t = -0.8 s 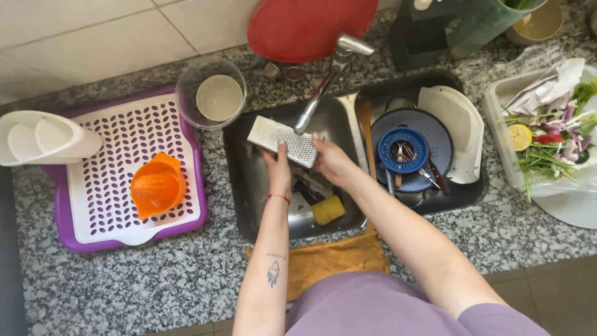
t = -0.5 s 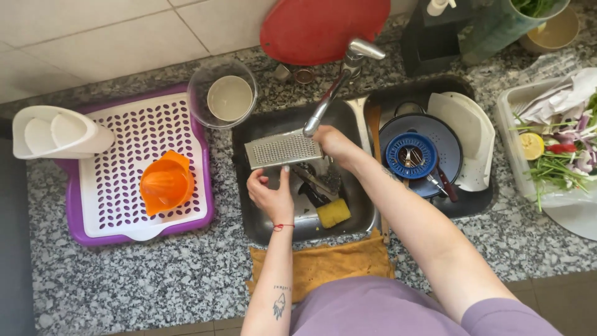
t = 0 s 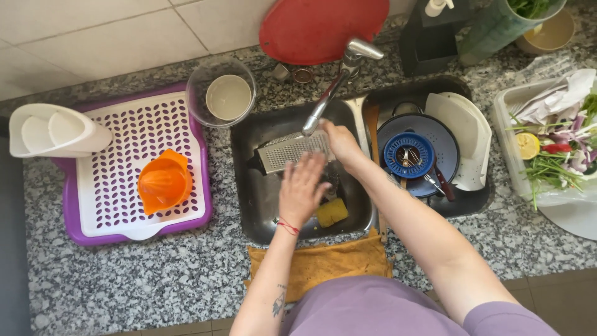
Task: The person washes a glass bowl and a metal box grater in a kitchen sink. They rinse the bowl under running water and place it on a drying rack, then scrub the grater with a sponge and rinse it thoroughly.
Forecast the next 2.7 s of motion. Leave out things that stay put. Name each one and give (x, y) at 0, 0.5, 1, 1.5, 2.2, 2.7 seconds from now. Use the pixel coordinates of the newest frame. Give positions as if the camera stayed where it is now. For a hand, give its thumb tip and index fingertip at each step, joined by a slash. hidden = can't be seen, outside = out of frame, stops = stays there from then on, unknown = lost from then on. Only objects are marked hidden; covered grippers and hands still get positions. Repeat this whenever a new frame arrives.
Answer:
metal box grater: (294, 151) (319, 145) (281, 158) (333, 145) (275, 158) (315, 144)
left hand: (333, 183)/(325, 156) (283, 148)/(273, 132) (250, 179)/(238, 163) (285, 154)/(280, 148) (254, 188)/(243, 183) (267, 184)/(262, 175)
right hand: (318, 121)/(315, 136) (347, 165)/(346, 171) (299, 133)/(296, 139) (354, 128)/(351, 135) (297, 126)/(296, 136) (335, 132)/(348, 140)

